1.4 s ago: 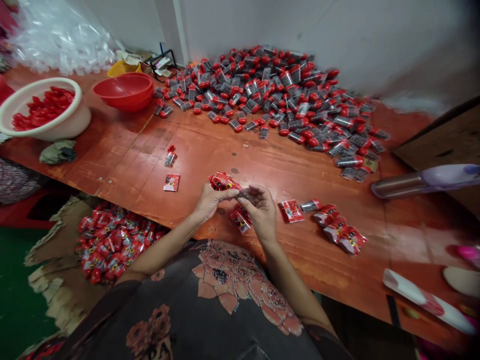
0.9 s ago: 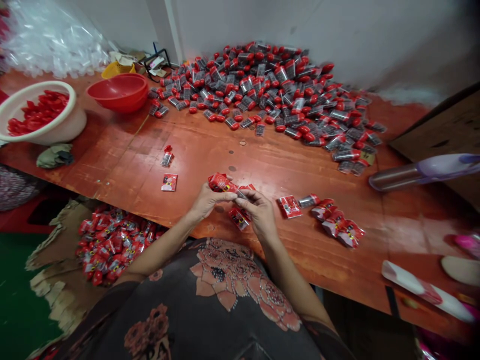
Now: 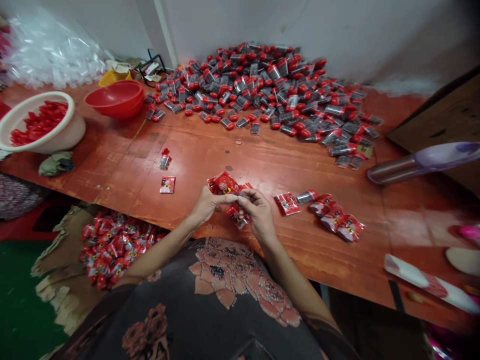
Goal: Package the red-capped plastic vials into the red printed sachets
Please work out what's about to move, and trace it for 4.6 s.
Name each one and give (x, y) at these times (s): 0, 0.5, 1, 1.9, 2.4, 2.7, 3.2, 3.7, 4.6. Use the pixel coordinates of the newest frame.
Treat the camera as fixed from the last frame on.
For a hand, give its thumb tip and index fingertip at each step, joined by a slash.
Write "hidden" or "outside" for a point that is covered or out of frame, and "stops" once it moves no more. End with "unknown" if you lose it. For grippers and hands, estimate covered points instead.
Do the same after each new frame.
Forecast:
stack of red printed sachets: (215, 186) (217, 190) (216, 190) (202, 169) (206, 173) (206, 173) (208, 176) stops
red printed sachet: (227, 183) (229, 189) (251, 193) (246, 190) hidden hidden hidden hidden hidden
red-capped plastic vial: (255, 127) (255, 127) (255, 127) (249, 126) (229, 165) (232, 175) (238, 180) (238, 183) (234, 185)
left hand: (236, 195)/(231, 189) (239, 198)/(235, 195) (225, 189)/(225, 183) (209, 159)/(206, 163) (214, 163)/(211, 167) (217, 165)/(214, 169) (220, 168)/(216, 172) (222, 168)/(218, 172) (235, 185)/(226, 171)
right hand: (238, 198)/(239, 192) (233, 204)/(236, 191) (254, 199)/(256, 194) (248, 131)/(248, 127) (234, 172)/(235, 160) (234, 182)/(236, 169) (239, 187)/(242, 173) (239, 191)/(242, 175) (240, 195)/(239, 182)

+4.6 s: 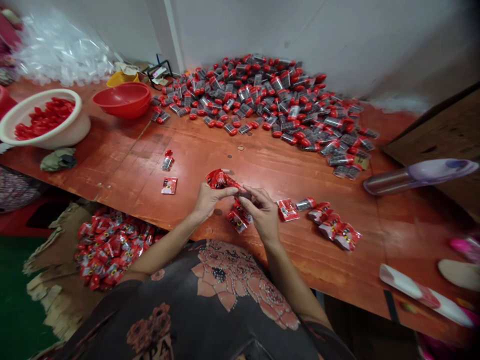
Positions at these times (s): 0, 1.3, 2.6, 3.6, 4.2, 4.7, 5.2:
stack of red printed sachets: (215, 180) (218, 182) (218, 187) (215, 189) (215, 192) (217, 195) (219, 203)
red-capped plastic vial: (238, 188) (246, 196) (247, 196) (243, 197) (242, 196) hidden hidden
red printed sachet: hidden hidden (226, 184) (225, 185) (227, 187) (229, 193) (248, 197)
left hand: (238, 189)/(230, 174) (232, 183)/(228, 182) (232, 188)/(229, 187) (236, 195)/(230, 192) (239, 198)/(233, 195) (237, 200)/(232, 198) (229, 197)/(227, 194)
right hand: (242, 198)/(242, 186) (247, 201)/(248, 190) (248, 200)/(250, 192) (242, 205)/(244, 196) (242, 204)/(243, 196) (239, 206)/(240, 193) (247, 209)/(247, 204)

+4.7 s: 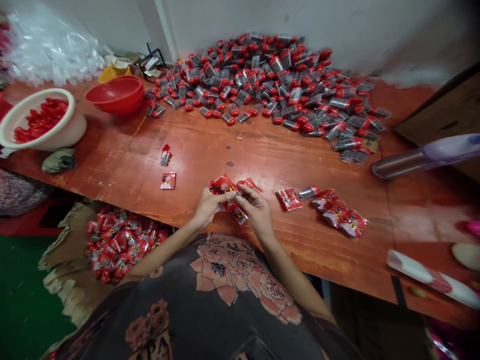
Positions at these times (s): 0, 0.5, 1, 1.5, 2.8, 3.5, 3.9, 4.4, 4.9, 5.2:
stack of red printed sachets: (215, 188) (217, 196) (209, 183) (204, 178) (207, 183) (211, 186) (210, 184) (210, 186) (210, 187) (210, 192)
red printed sachet: (227, 185) (247, 188) stops
red-capped plastic vial: hidden hidden (241, 118) (248, 146) (231, 189) stops
left hand: (235, 192)/(231, 190) (227, 189)/(226, 187) (216, 174)/(213, 177) (208, 173)/(205, 173) (215, 170)/(213, 177) (223, 177)/(219, 178) (227, 182)/(222, 181) (226, 187)/(222, 183) (223, 182)/(222, 183) (215, 178)/(218, 180)
right hand: (237, 198)/(238, 185) (246, 201)/(246, 196) (243, 123)/(242, 118) (248, 148)/(244, 143) (231, 200)/(234, 182) (232, 198)/(236, 182) (234, 197)/(235, 186) (233, 197)/(235, 189) (236, 200)/(235, 184) (238, 199)/(235, 185)

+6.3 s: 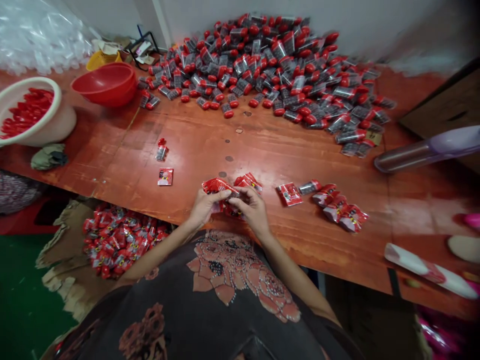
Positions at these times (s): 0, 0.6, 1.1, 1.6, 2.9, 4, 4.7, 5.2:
stack of red printed sachets: (211, 191) (204, 215) (209, 224) (103, 287) (203, 178) (200, 176) (213, 189) (212, 189)
red printed sachet: (251, 182) (245, 181) (228, 198) hidden hidden hidden hidden hidden
red printed sachet: (224, 187) (228, 198) (218, 209) hidden hidden hidden hidden hidden
filled red printed sachet: (230, 208) (232, 213) (221, 214) hidden hidden hidden hidden hidden
handful of red-capped vials: hidden hidden hidden hidden (344, 99) (230, 145) (226, 147) (226, 147)
left hand: (230, 192)/(224, 191) (215, 217)/(212, 202) (219, 228)/(219, 207) (112, 267)/(107, 262) (209, 174)/(206, 174) (207, 174)/(205, 173) (222, 187)/(220, 182) (218, 184)/(216, 184)
right hand: (230, 199)/(232, 189) (232, 210)/(234, 178) (219, 218)/(219, 199) (127, 260)/(114, 245) (333, 85)/(351, 78) (233, 138)/(238, 126) (227, 188)/(224, 180) (258, 144)/(269, 139)

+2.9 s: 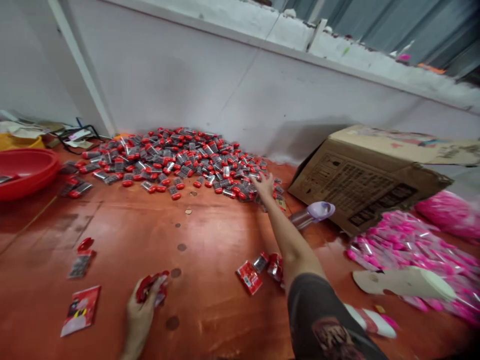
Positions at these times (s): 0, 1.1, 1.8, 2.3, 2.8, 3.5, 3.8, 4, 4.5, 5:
stack of red printed sachets: (152, 288) (147, 295) (166, 315) (165, 313) (161, 309) (162, 310) (163, 307) (161, 306) (162, 302) (163, 303)
handful of red-capped vials: (259, 187) (184, 231) (179, 241) stops
red-capped plastic vial: hidden (210, 224) (209, 237) (209, 231) (210, 227) (212, 234) (209, 249) (209, 272) (202, 300) (189, 324)
left hand: (161, 282)/(157, 277) (157, 289)/(155, 284) (179, 309)/(175, 295) (173, 304)/(171, 298) (168, 302)/(166, 298) (169, 303)/(167, 298) (170, 299)/(167, 294) (168, 293)/(167, 288) (168, 279)/(166, 280) (176, 284)/(171, 280)
right hand: (250, 178)/(257, 174) (186, 227)/(190, 212) (186, 305)/(182, 292) (210, 228)/(219, 220) (208, 227)/(211, 216) (208, 237)/(213, 227) (209, 253)/(207, 235) (210, 279)/(204, 251) (201, 293)/(199, 277) (193, 312)/(190, 284)

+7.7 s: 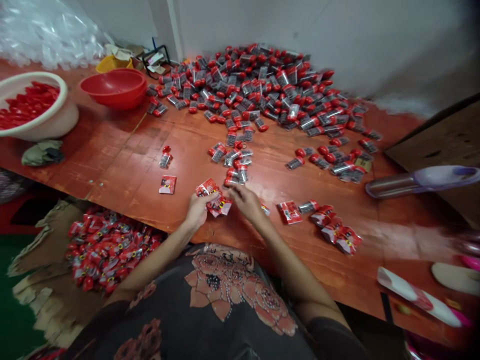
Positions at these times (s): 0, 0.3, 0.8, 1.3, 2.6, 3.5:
red-capped plastic vial: hidden (243, 174) (235, 200) (238, 202) (236, 201) (235, 208)
left hand: (221, 193)/(215, 191) (219, 188)/(214, 191) (226, 188)/(222, 187) (224, 189)/(224, 189) (235, 199)/(231, 194) (230, 190)/(226, 199)
right hand: (233, 190)/(228, 182) (243, 177)/(245, 169) (232, 206)/(229, 195) (235, 206)/(232, 195) (235, 210)/(235, 198) (237, 212)/(236, 200)

